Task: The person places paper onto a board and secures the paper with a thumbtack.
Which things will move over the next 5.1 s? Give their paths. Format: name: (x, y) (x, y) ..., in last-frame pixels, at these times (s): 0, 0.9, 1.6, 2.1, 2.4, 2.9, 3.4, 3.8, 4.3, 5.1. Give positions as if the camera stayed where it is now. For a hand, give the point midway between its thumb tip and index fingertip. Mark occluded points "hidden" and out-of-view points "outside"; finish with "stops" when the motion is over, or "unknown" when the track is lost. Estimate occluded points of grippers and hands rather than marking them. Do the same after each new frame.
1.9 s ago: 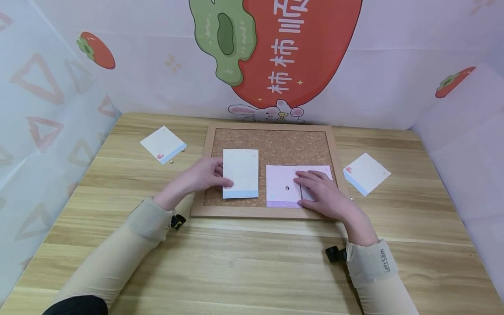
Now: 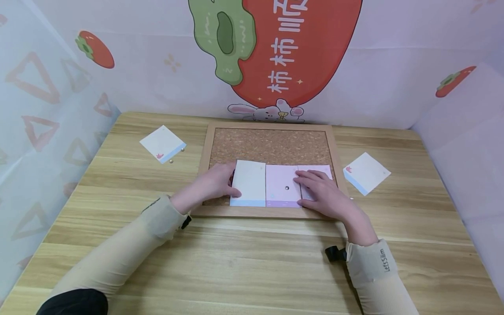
left hand: (237, 185) (237, 180) (238, 179) (236, 177) (237, 177) (236, 176) (224, 170) (195, 164) (167, 161) (166, 162)
right hand: (293, 191) (293, 189) (267, 195) (258, 196) (254, 199) stops

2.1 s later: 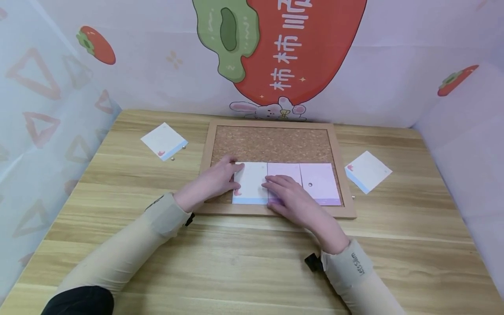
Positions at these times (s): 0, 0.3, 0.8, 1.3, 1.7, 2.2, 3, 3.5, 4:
left hand: (238, 175) (239, 175) (238, 174) (226, 168) (197, 161) (169, 159) stops

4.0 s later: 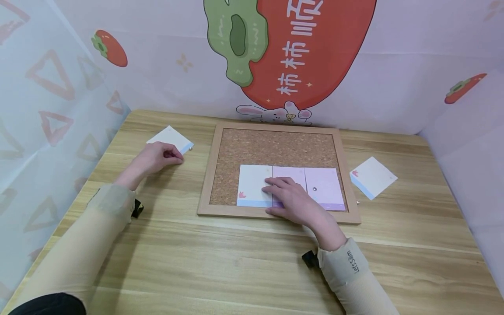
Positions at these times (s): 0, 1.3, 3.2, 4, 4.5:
small metal thumbtack: (182, 161) (195, 161) (222, 169) (243, 175) (250, 176)
left hand: (176, 161) (190, 161) (217, 171) (238, 176) (246, 176)

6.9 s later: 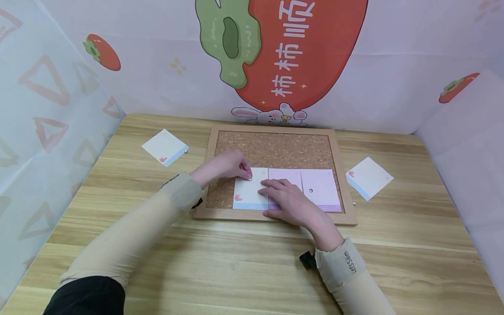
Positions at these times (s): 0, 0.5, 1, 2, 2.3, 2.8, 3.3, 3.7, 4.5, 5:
left hand: (247, 178) (247, 179) (246, 179) (247, 179) (247, 179) (247, 179) (246, 179) (247, 179) (233, 164) (186, 147)

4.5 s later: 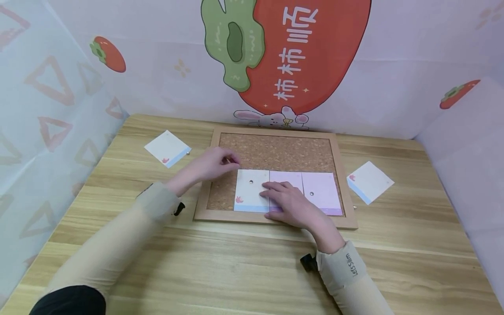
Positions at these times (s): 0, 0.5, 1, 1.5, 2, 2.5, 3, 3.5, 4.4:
white note paper with blue stripe: (167, 149) (167, 149) (167, 149) (170, 149) (170, 150) (168, 146) (166, 144) (178, 142) (222, 139)
left hand: (235, 166) (189, 149) (161, 146) (157, 153) (157, 153) (157, 149) (157, 145) (167, 141) (202, 136)

